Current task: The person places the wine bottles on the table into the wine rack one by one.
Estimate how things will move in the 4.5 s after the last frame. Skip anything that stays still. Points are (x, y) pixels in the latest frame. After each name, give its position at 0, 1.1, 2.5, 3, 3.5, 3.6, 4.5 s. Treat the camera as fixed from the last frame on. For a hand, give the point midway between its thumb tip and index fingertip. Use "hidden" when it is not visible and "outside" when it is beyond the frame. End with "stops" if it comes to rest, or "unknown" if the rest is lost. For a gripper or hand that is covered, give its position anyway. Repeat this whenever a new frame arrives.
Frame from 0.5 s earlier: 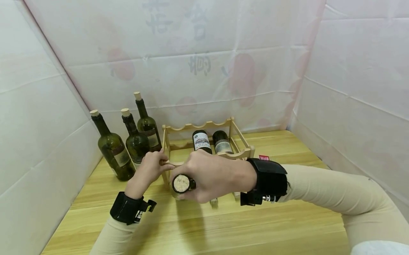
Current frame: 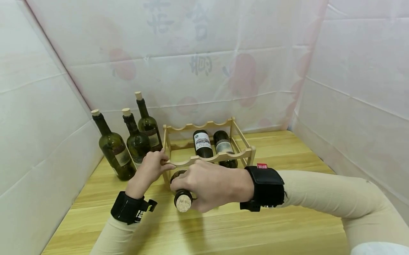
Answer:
dark wine bottle with white and pink label: (181, 186) (185, 195) (184, 181) (184, 175) (184, 169) stops
right hand: (187, 201) (184, 217) (184, 205) (188, 202) (186, 202) (184, 199) (184, 198)

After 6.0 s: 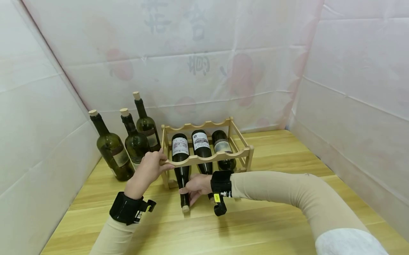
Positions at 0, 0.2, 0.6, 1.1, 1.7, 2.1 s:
right hand: (182, 196) (183, 193) (182, 192) (183, 193) (184, 197) (190, 194)

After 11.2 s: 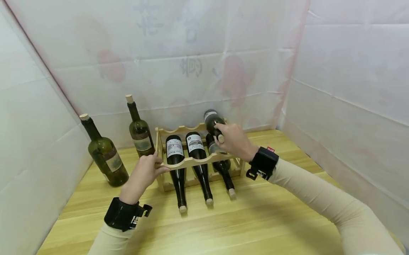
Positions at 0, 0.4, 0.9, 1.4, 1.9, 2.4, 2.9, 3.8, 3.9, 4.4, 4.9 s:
green wine bottle with grey and white label: (214, 123) (217, 131) (218, 132) (219, 134) stops
left hand: (168, 172) (168, 173) (168, 172) (168, 172) (168, 173) (168, 173) (169, 172) (169, 168) (166, 160) (146, 129) (142, 125)
right hand: (218, 134) (218, 149) (223, 155) (226, 157) (228, 158) (227, 157) (238, 139) (240, 146) stops

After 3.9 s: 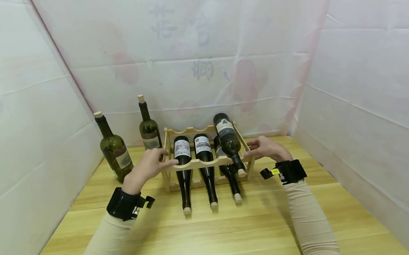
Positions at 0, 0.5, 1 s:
left hand: (174, 160) (156, 129) (151, 124)

